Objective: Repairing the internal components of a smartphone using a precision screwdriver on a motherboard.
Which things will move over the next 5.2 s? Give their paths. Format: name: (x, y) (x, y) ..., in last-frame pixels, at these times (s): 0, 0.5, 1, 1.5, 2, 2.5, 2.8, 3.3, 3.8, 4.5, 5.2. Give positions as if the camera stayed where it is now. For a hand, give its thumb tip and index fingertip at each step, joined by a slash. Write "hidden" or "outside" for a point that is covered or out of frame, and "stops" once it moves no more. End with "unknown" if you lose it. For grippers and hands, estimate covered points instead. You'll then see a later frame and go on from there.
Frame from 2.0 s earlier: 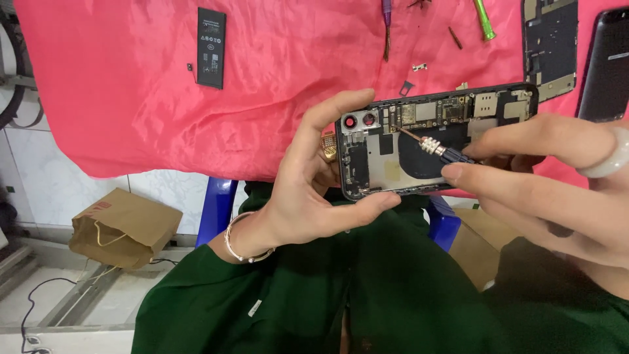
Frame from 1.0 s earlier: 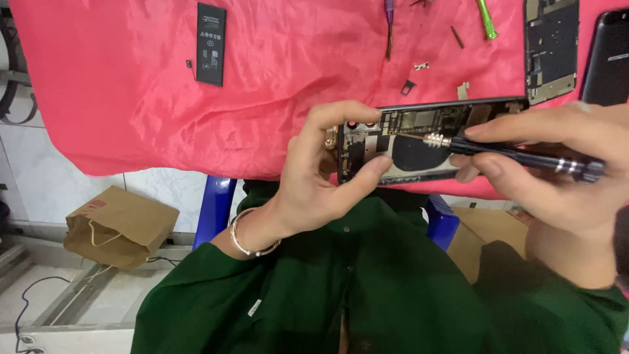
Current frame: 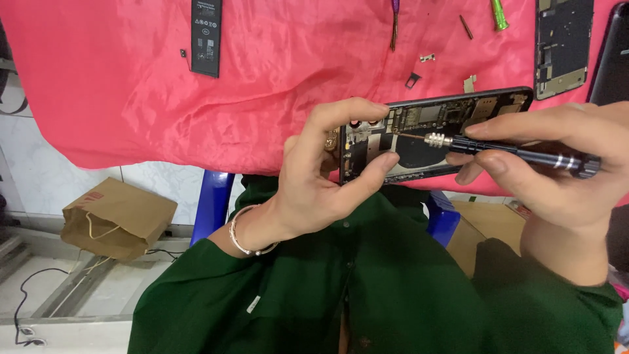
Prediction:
opened smartphone chassis with motherboard: (432, 137) (433, 137) (431, 137) (432, 138) (434, 139) (436, 140) (435, 143) (435, 145) (436, 151) stops
black precision screwdriver: (496, 150) (499, 151) (494, 149) (495, 150) (498, 153) (500, 158) (499, 164) (492, 173) (484, 186) (485, 191) (488, 193)
left hand: (390, 159)/(373, 111) (392, 158)/(375, 109) (393, 159)/(372, 106) (393, 160)/(372, 107) (393, 163)/(375, 108) (393, 153)/(379, 109) (389, 151)/(377, 91) (385, 151)/(377, 104) (388, 148)/(379, 113) (393, 155)/(379, 117) (400, 159)/(383, 123)
right hand: (480, 150)/(470, 128) (485, 152)/(475, 129) (477, 152)/(474, 122) (474, 152)/(473, 123) (474, 157)/(470, 125) (470, 169)/(473, 131) (465, 167)/(475, 139) (464, 165)/(478, 148) (461, 171)/(466, 166) (459, 174)/(468, 167) (460, 184)/(470, 169)

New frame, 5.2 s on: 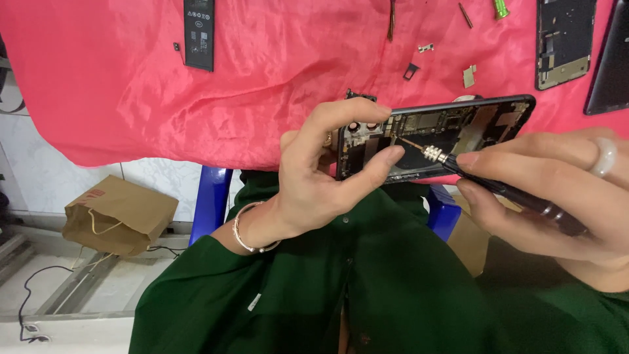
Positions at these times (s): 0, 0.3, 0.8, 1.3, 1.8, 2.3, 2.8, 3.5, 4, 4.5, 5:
opened smartphone chassis with motherboard: (430, 141) (431, 141) (431, 142) (432, 145) (432, 146) (432, 147) (435, 150) (437, 152) (437, 152) (438, 156) (438, 150)
black precision screwdriver: (486, 183) (487, 184) (487, 185) (490, 188) (488, 188) (487, 187) (487, 192) stops
left hand: (395, 150)/(377, 113) (396, 151)/(378, 114) (395, 150)/(379, 116) (394, 149)/(378, 115) (394, 155)/(375, 118) (395, 155)/(377, 121) (395, 149)/(379, 123) (392, 148)/(376, 122) (389, 143)/(373, 113) (387, 146)/(371, 114) (378, 136)/(373, 111)
right hand: (457, 175)/(467, 158) (461, 176)/(469, 158) (462, 179)/(471, 161) (464, 177)/(475, 161) (458, 180)/(468, 155) (457, 177)/(472, 161) (459, 186)/(471, 166) (463, 188)/(476, 169) (459, 193)/(469, 161) (461, 195)/(472, 169) (463, 198)/(466, 168)

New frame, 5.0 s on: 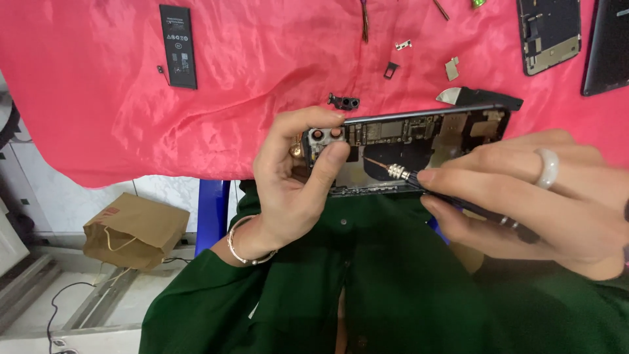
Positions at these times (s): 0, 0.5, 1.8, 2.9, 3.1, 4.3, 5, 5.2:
opened smartphone chassis with motherboard: (403, 152) (394, 136) (318, 64) stops
black precision screwdriver: (447, 196) (442, 179) (395, 68) (357, 92) (368, 104) (334, 69) (312, 106) (311, 103)
left hand: (338, 145)/(332, 120) (323, 131)/(323, 101) (316, 61)/(328, 57) (289, 89)/(281, 80) (293, 104)/(283, 95) (279, 75)/(281, 69) (279, 102)/(290, 101) (279, 107)/(292, 107)
right hand: (426, 201)/(422, 171) (413, 177)/(422, 156) (380, 63)/(383, 59) (341, 95)/(343, 80) (357, 105)/(360, 92) (326, 65)/(314, 62) (287, 98)/(280, 95) (285, 103)/(281, 101)

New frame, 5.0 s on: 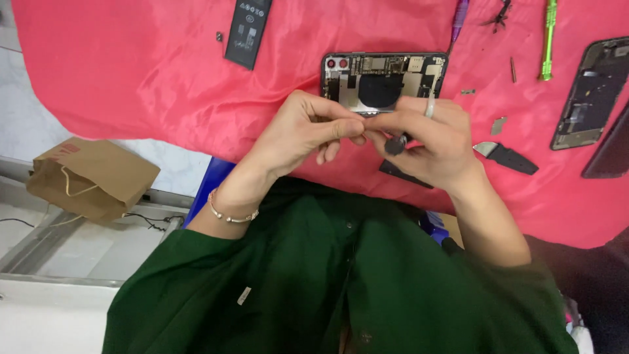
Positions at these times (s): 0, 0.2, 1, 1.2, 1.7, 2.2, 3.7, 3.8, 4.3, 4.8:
opened smartphone chassis with motherboard: (382, 84) (382, 84) (382, 84) (382, 87) (393, 115) (461, 159) (487, 167) (486, 166) (487, 168) (486, 137)
black precision screwdriver: (396, 145) (399, 142) (457, 100) (464, 92) (426, 146) (478, 232) (474, 300) (474, 300) (473, 292) (577, 273)
left hand: (360, 127)/(368, 127) (362, 134)/(370, 135) (362, 122)/(349, 60) (349, 131)/(339, 64) (370, 159)/(382, 117) (422, 280)/(447, 204) (418, 292)/(449, 225) (418, 293)/(448, 224) (418, 292)/(450, 218) (414, 246)/(420, 160)
right hand: (370, 127)/(366, 123) (368, 131)/(368, 130) (410, 107)/(414, 108) (424, 102)/(422, 105) (404, 133)/(413, 139) (441, 193)/(453, 205) (453, 273)/(450, 231) (458, 271)/(449, 230) (455, 246)/(453, 223) (591, 277)/(562, 233)

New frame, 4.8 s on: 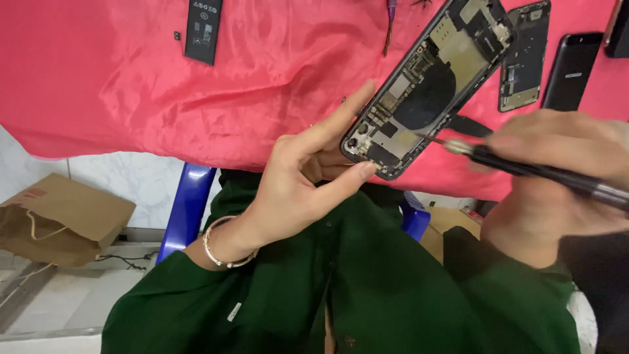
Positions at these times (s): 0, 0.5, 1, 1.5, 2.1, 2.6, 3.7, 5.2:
black precision screwdriver: (521, 168) (483, 150) (481, 157) (473, 159) (470, 164) (472, 170) (469, 168) (464, 166)
left hand: (374, 171)/(364, 89) (379, 164)/(370, 89) (381, 165)/(376, 89) (379, 165)/(375, 92) (386, 172)/(382, 98) (385, 175)/(383, 105) (381, 175)/(376, 106) (379, 168)/(374, 103)
right hand: (530, 163)/(503, 140) (474, 154)/(469, 124) (460, 164)/(466, 131) (456, 158)/(505, 187) (453, 171)/(466, 140) (452, 176)/(463, 127) (439, 181)/(473, 146) (438, 171)/(455, 130)

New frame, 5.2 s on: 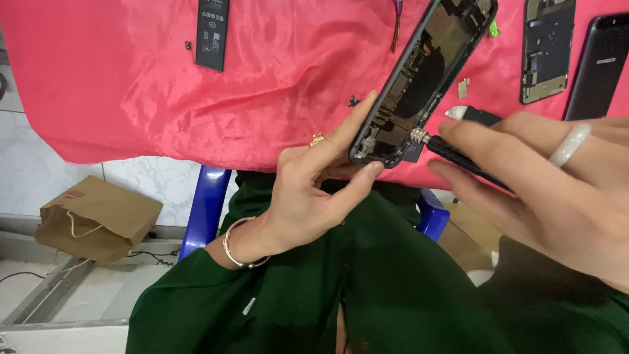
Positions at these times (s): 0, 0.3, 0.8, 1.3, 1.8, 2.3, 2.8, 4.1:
opened smartphone chassis with motherboard: (424, 75) (425, 74) (429, 64) (431, 65) (440, 65) (441, 67) (434, 69) (437, 83)
black precision screwdriver: (462, 161) (454, 160) (466, 159) (449, 152) (454, 160) (458, 166) (456, 170) (446, 176)
left hand: (376, 165)/(365, 99) (378, 166)/(365, 102) (379, 162)/(365, 97) (382, 163)/(368, 97) (381, 167)/(365, 101) (381, 167)/(362, 103) (379, 169)/(357, 112) (383, 179)/(360, 122)
right hand: (435, 166)/(451, 123) (443, 168)/(447, 127) (427, 168)/(461, 114) (433, 164)/(467, 129) (452, 172)/(469, 140) (443, 179)/(471, 141) (451, 187)/(473, 141) (438, 188)/(464, 152)

